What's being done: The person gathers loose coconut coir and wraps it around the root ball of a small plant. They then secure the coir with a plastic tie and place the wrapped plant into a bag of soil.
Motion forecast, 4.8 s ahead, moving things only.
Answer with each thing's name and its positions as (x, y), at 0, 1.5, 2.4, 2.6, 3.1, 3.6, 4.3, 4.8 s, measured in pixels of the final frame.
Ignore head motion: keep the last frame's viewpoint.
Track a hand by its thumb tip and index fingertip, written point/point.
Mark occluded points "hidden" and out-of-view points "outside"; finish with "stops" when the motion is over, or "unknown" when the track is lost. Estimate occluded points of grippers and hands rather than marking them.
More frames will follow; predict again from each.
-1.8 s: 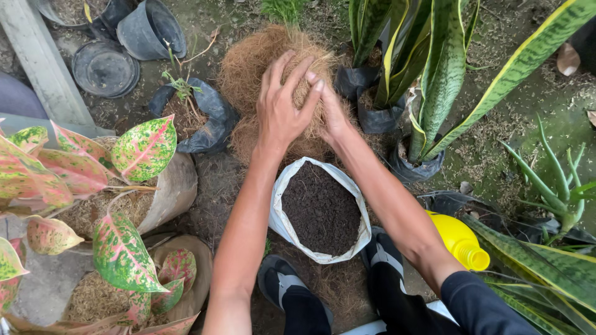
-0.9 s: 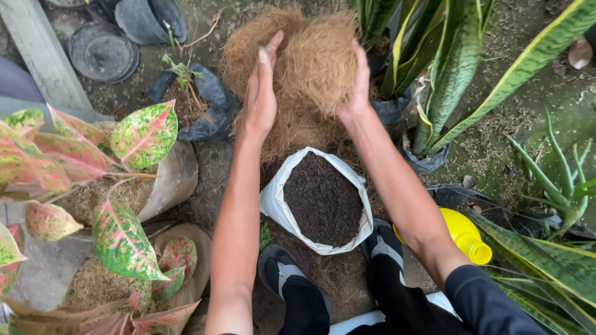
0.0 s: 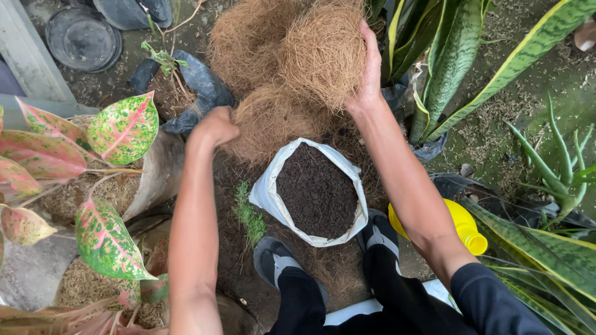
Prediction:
small plant with coir-wrapped root ball: (324, 54) (341, 48) (338, 56) (339, 54) (347, 73) (348, 73) (349, 76) (329, 71)
clump of loose coconut coir: (265, 121) (273, 105) (266, 112) (267, 107) (279, 72) (276, 79) (246, 47) (236, 37)
left hand: (240, 129)/(231, 121) (258, 86)/(258, 77) (278, 129)/(289, 102) (268, 125)/(288, 97) (288, 67)/(274, 46) (275, 72)/(266, 66) (224, 19)/(220, 22) (189, 26)/(213, 33)
right hand: (367, 26)/(337, 19) (389, 15)/(356, 9) (381, 23)/(349, 15) (378, 22)/(351, 17) (381, 41)/(354, 43) (383, 45)/(358, 45) (383, 51)/(358, 50) (366, 54)/(338, 49)

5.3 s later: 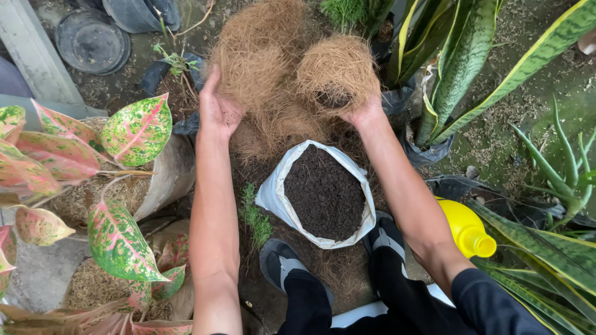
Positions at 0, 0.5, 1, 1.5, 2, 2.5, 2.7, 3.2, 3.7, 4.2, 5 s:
small plant with coir-wrapped root ball: (335, 74) (335, 74) (337, 72) (339, 75) (335, 75) (320, 70) (318, 68) (321, 73) (308, 65) (292, 45) (264, 42)
clump of loose coconut coir: (250, 76) (260, 94) (243, 85) (245, 78) (235, 87) (263, 47) (310, 71) (333, 77) hidden hidden hidden
left hand: (215, 64)/(235, 65) (271, 108)/(257, 107) (239, 87)/(246, 92) (247, 87)/(237, 92) (234, 77)/(217, 71) (267, 84)/(256, 54) (305, 109)/(295, 75) (316, 97)/(322, 54) (293, 107)/(259, 93) (287, 84)/(248, 58) (230, 74)/(270, 35)
right hand: (366, 56)/(339, 59) (367, 55)/(338, 57) (370, 58)/(342, 59) (371, 58)/(341, 56) (362, 58)/(336, 60) (343, 49)/(311, 58) (334, 47)/(310, 53) (329, 46)/(315, 45) (336, 36)/(319, 32) (351, 41)/(318, 30) (346, 34)/(317, 30)

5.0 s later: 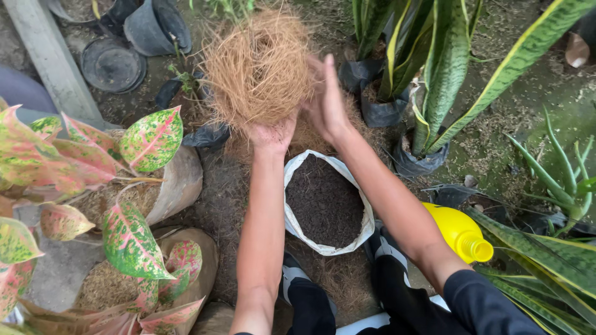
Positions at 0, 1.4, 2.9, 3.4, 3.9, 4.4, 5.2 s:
small plant with coir-wrapped root ball: (258, 70) (257, 78) (285, 89) (287, 88) (299, 77) (298, 93) (306, 105)
left hand: (228, 98)/(264, 64) (221, 92)/(239, 80) (248, 83)/(276, 70) (252, 84)/(280, 76) (241, 82)/(225, 63) (267, 75)/(262, 48) (284, 74)/(294, 63)
right hand: (329, 59)/(306, 57) (343, 56)/(306, 44) (283, 104)/(271, 81) (301, 91)/(288, 76) (330, 62)/(307, 56) (319, 78)/(300, 73) (325, 72)/(313, 72)

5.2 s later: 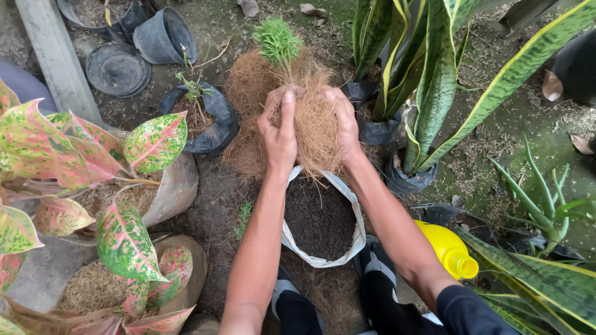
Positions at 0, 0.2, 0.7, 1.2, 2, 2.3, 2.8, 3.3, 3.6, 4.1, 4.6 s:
small plant with coir-wrapped root ball: (310, 123) (310, 122) (317, 113) (312, 99) (311, 99) (314, 89) (297, 89) (299, 91) (313, 97) stops
left hand: (293, 93)/(302, 84) (291, 95)/(301, 93) (303, 95)/(283, 57) (329, 138)/(336, 106) (337, 116)/(337, 91) (316, 121)/(303, 78) (263, 92)/(287, 77) (264, 92)/(287, 76) (281, 97)/(287, 80) (319, 104)/(305, 52) (294, 95)/(290, 59)
right hand: (329, 94)/(318, 93) (327, 100)/(319, 81) (329, 86)/(312, 79) (342, 89)/(316, 87) (345, 87)/(330, 75) (350, 73)/(325, 65) (307, 99)/(310, 76) (346, 85)/(302, 91) (340, 88)/(311, 90) (345, 78)/(319, 72) (346, 80)/(319, 73)

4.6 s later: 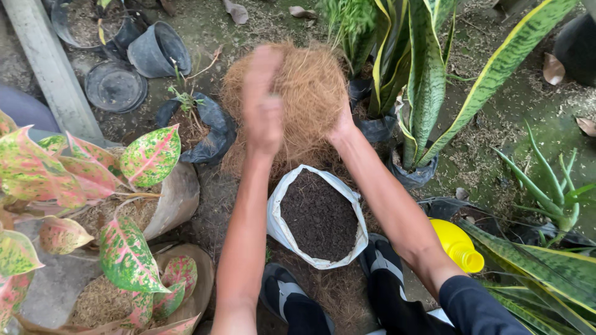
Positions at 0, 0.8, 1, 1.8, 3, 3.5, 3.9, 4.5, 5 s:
small plant with coir-wrapped root ball: (305, 93) (299, 87) (296, 83) (294, 83) (300, 94) (298, 89) (302, 79) stops
left hand: (277, 93)/(271, 57) (278, 121)/(261, 73) (289, 110)/(258, 77) (270, 101)/(254, 82) (292, 89)/(260, 48) (334, 125)/(304, 86) (311, 96)/(305, 82) (299, 89)/(302, 73) (296, 136)/(231, 104)
right hand: (332, 72)/(305, 68) (336, 84)/(304, 75) (334, 81)/(306, 68) (332, 77)/(298, 71) (332, 72)/(304, 64) (337, 77)/(303, 67) (339, 74)/(311, 66) (337, 70)/(312, 61) (345, 69)/(310, 60)

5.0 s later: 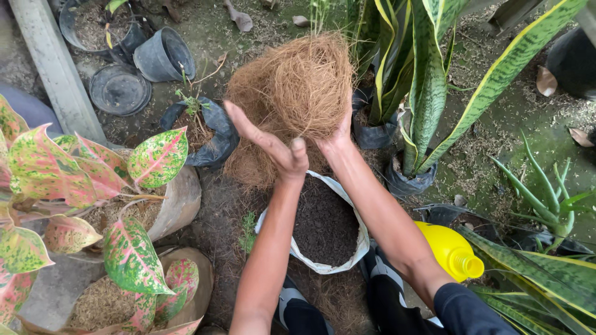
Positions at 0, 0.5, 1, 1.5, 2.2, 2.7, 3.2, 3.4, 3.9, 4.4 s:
small plant with coir-wrapped root ball: (312, 86) (273, 88) (281, 92) (285, 87) (286, 65) (305, 71) (297, 95) (298, 101) (304, 102) (303, 106)
left hand: (302, 142)/(239, 108) (250, 107)/(248, 89) (275, 99)/(257, 78) (274, 86)/(262, 66) (295, 46)/(266, 28) (256, 93)/(198, 51) (254, 59)/(254, 51) (253, 74)/(268, 36) (303, 84)/(293, 52) (289, 84)/(296, 64)
right hand: (350, 78)/(316, 68) (322, 89)/(313, 71) (287, 101)/(293, 47) (296, 82)/(294, 65) (309, 45)/(309, 21) (347, 53)/(325, 37) (326, 71)/(301, 61) (324, 71)/(301, 65) (322, 69)/(308, 66) (327, 65)/(306, 48)

